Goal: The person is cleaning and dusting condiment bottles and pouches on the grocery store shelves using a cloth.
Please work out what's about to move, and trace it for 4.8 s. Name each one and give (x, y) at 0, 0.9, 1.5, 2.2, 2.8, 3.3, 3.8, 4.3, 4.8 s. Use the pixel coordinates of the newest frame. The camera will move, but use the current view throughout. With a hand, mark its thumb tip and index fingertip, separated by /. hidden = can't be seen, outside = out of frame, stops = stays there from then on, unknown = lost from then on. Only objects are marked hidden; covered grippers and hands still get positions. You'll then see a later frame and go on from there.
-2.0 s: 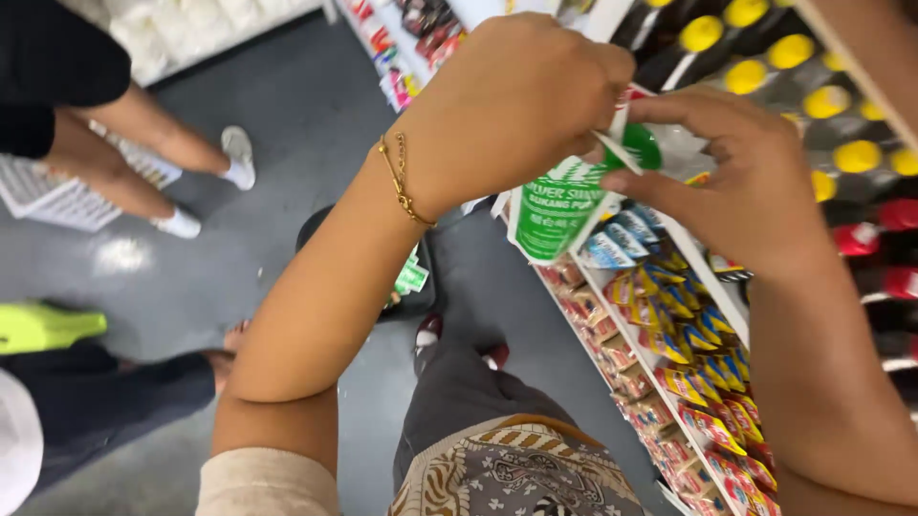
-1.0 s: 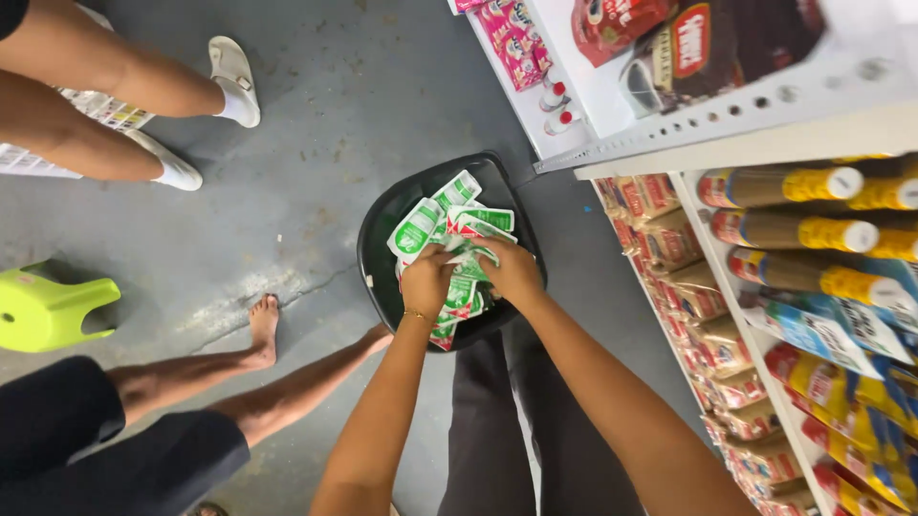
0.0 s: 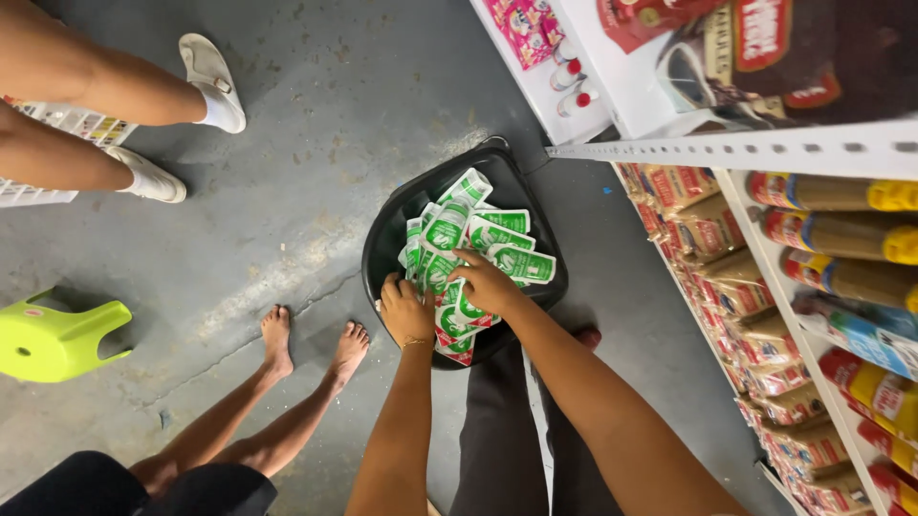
bunch of green vinegar pouches: hidden hidden hidden hidden hidden hidden hidden outside (544, 293)

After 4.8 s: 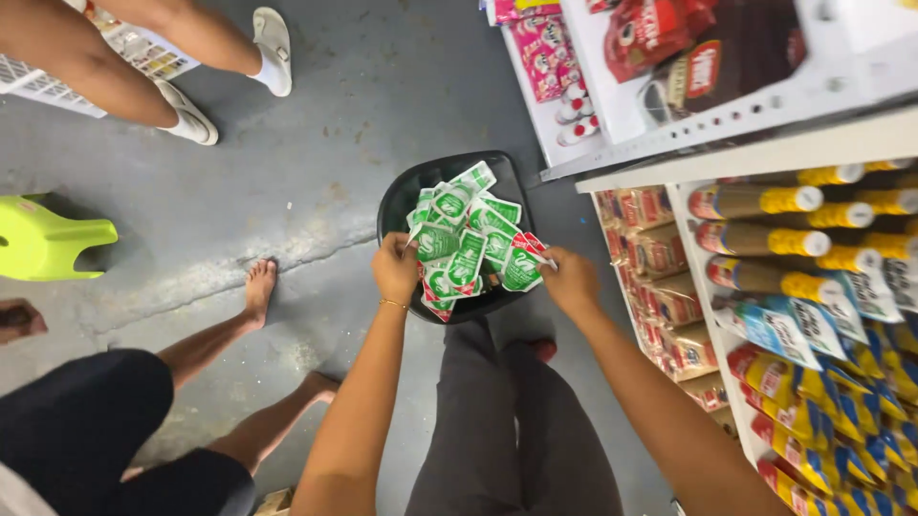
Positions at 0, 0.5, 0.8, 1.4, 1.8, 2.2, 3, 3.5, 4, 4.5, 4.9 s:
bunch of green vinegar pouches: (435, 241) (416, 228) (436, 200) stops
bunch of green vinegar pouches: (522, 265) (496, 232) (476, 208) (484, 209) (463, 222) stops
left hand: (415, 241)/(410, 239) (401, 242)/(396, 243) (413, 258)/(405, 260) (451, 249)/(454, 217) (471, 262)/(480, 241) (471, 259)/(478, 235) (443, 281)/(437, 269) (467, 314)/(460, 296) (502, 345)/(498, 331) (660, 434)/(680, 393) outside
right hand: (538, 263)/(543, 253) (511, 235)/(516, 228) (492, 209)/(497, 201) (487, 244)/(486, 236) (497, 248)/(501, 225) (515, 221)/(517, 203) (520, 223)/(522, 211) (542, 242)/(544, 240) (546, 347)/(547, 339) (700, 434)/(705, 404) outside

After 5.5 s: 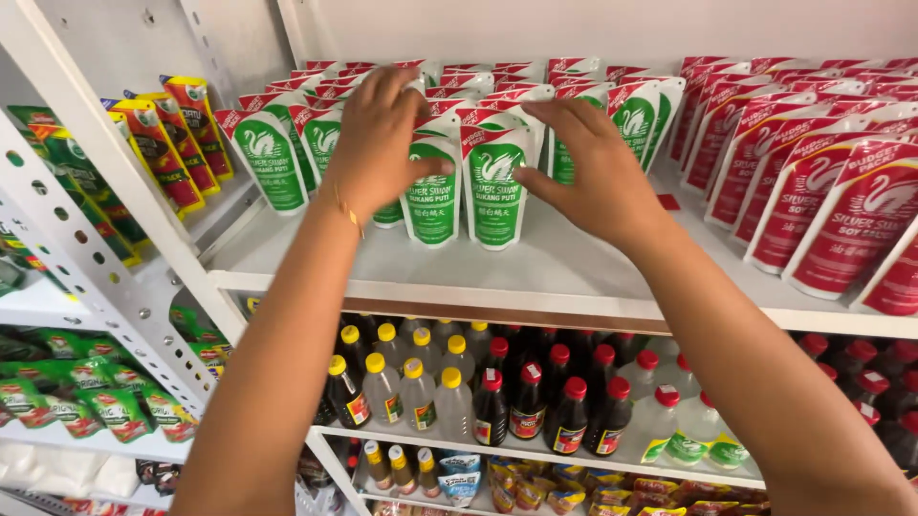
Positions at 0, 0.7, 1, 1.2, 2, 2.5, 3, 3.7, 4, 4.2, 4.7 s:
bunch of green vinegar pouches: (432, 186) (414, 203) (286, 316) outside outside outside outside outside hidden hidden hidden
bunch of green vinegar pouches: (496, 183) (487, 189) (494, 201) (507, 187) outside outside outside outside outside outside hidden
left hand: (453, 167)/(426, 107) (407, 168)/(408, 158) (241, 265)/(253, 242) outside outside outside outside outside outside outside outside
right hand: (520, 174)/(526, 110) (495, 153)/(499, 140) (508, 157)/(511, 143) (491, 184)/(488, 173) outside outside outside outside outside outside outside

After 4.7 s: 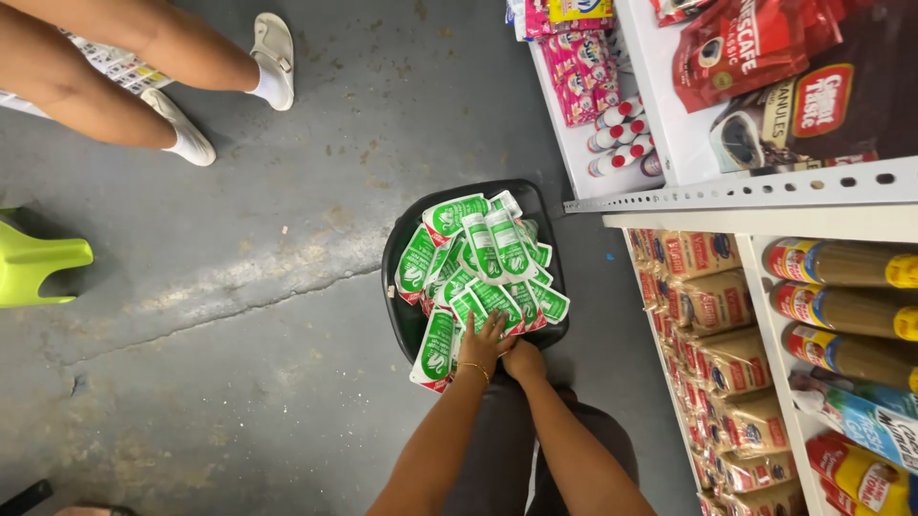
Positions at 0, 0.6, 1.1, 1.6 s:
dark green floral cloth: hidden (539, 356) (562, 373) (613, 423)
left hand: (500, 350)/(518, 331) (480, 346)/(510, 324) (479, 378)/(445, 340) (535, 390)/(565, 374)
right hand: (501, 345)/(507, 343) (560, 373)/(560, 374) (621, 377)/(618, 362) (713, 508)/(683, 427)

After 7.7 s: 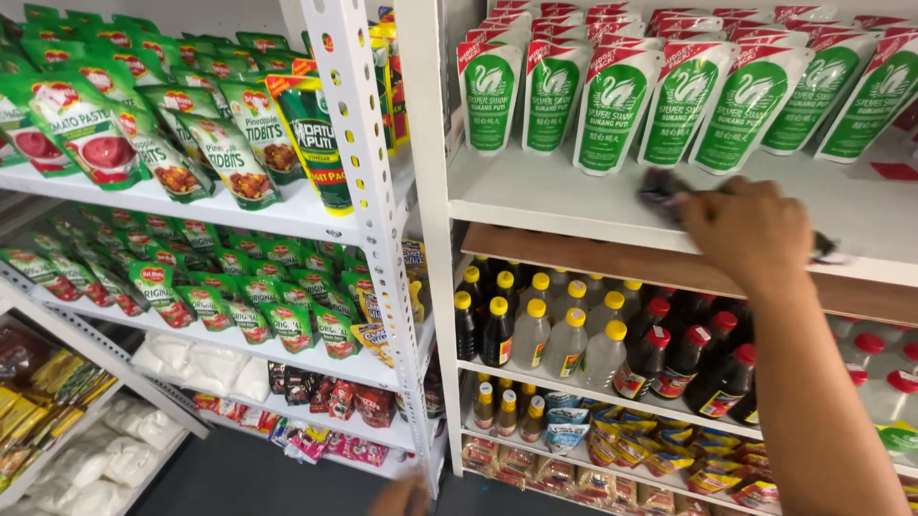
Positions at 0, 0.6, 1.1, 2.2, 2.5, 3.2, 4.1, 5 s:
dark green floral cloth: (703, 208) (723, 220) (605, 205) (852, 216) (784, 215) (574, 195) hidden outside
left hand: (426, 510)/(421, 481) (529, 204)/(516, 186) (528, 201)/(523, 193) (545, 183)/(528, 183) (657, 155)/(649, 136) (532, 151)/(516, 128) (336, 480)/(307, 465) outside
right hand: (680, 203)/(703, 210) (700, 241)/(706, 222) (597, 216)/(592, 203) (844, 225)/(841, 216) (784, 237)/(750, 215) (577, 215)/(561, 204) unknown

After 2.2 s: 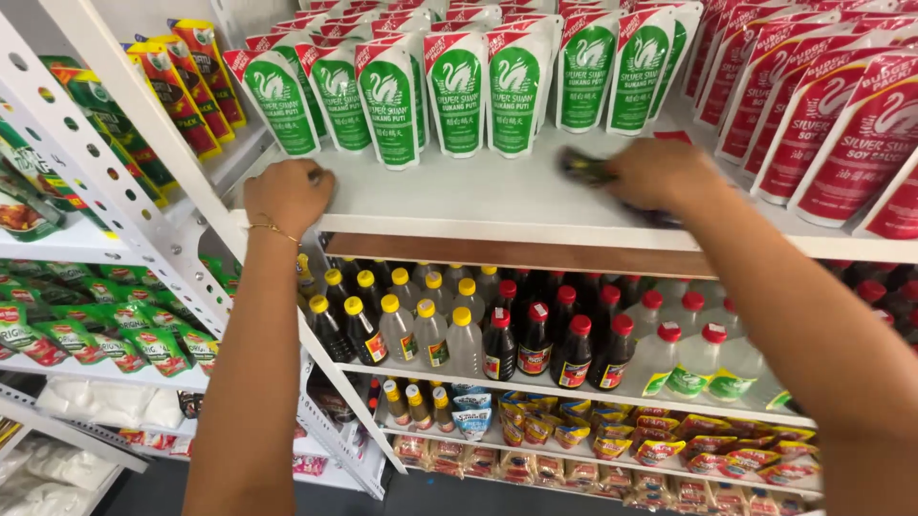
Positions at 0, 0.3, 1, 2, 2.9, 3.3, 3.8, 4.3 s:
dark green floral cloth: (620, 183) (549, 189) (355, 186) hidden outside outside outside outside
left hand: (330, 176)/(322, 177) (406, 141)/(395, 124) (270, 149)/(240, 128) (107, 486)/(73, 476) outside outside outside outside
right hand: (610, 193)/(616, 184) (548, 210)/(525, 191) (356, 205)/(350, 196) unknown

